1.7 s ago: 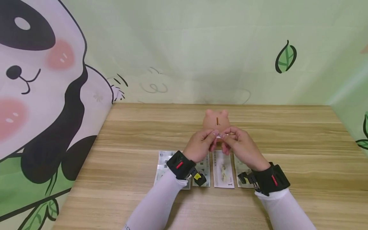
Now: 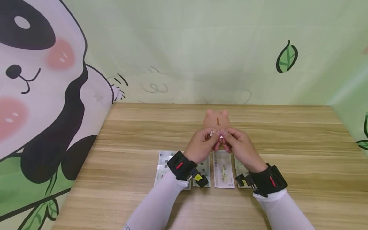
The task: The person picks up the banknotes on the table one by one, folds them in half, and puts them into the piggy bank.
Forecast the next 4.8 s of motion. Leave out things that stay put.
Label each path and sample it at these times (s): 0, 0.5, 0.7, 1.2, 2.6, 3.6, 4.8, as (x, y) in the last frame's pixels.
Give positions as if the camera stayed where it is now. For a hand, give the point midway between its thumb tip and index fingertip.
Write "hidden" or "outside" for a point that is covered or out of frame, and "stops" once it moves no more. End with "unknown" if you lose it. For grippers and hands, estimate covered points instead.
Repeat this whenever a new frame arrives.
folded pink banknote: (219, 135) (220, 134) (220, 134) (221, 134) (222, 132) (223, 131) (235, 127)
right hand: (217, 135) (219, 134) (219, 133) (217, 132) (222, 131) (218, 131) (234, 126)

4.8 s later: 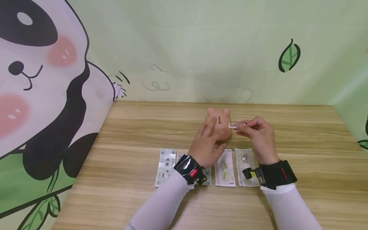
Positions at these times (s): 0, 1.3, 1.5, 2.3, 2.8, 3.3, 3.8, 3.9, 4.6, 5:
folded pink banknote: (236, 126) (224, 119) (223, 119) (222, 117) (221, 116) (220, 118) (220, 118) (219, 118) hidden hidden
right hand: (236, 125) (223, 116) (222, 116) (218, 117) (214, 116) (216, 116) (216, 116) (216, 117) stops

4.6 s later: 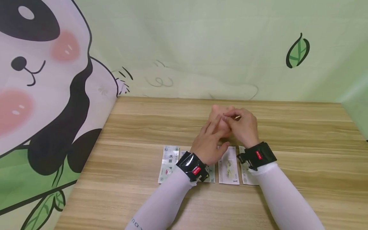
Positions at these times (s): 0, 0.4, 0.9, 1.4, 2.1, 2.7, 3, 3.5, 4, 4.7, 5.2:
left hand: (223, 135) (223, 135) (223, 135) (224, 136) (223, 136) (224, 135) (224, 134) (228, 132) (238, 142) stops
right hand: (220, 116) (220, 117) (220, 117) (221, 118) (220, 118) (221, 121) (224, 121) (242, 130) (250, 140) (252, 148) (253, 147)

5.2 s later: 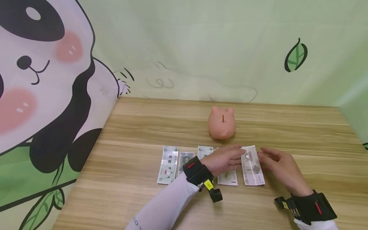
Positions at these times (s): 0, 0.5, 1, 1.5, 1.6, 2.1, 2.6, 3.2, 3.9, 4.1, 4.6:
whitish banknote with gray cartoon: (252, 165) (250, 156) (234, 136) (221, 129) (220, 128) (220, 127) (219, 125) (220, 130) (221, 133) (219, 131) (221, 130)
left hand: (236, 146) (231, 136) (216, 125) (211, 129) (210, 127) (207, 125) (206, 124) (207, 123) (210, 126) stops
right hand: (251, 148) (249, 141) (233, 123) (223, 121) (222, 122) stops

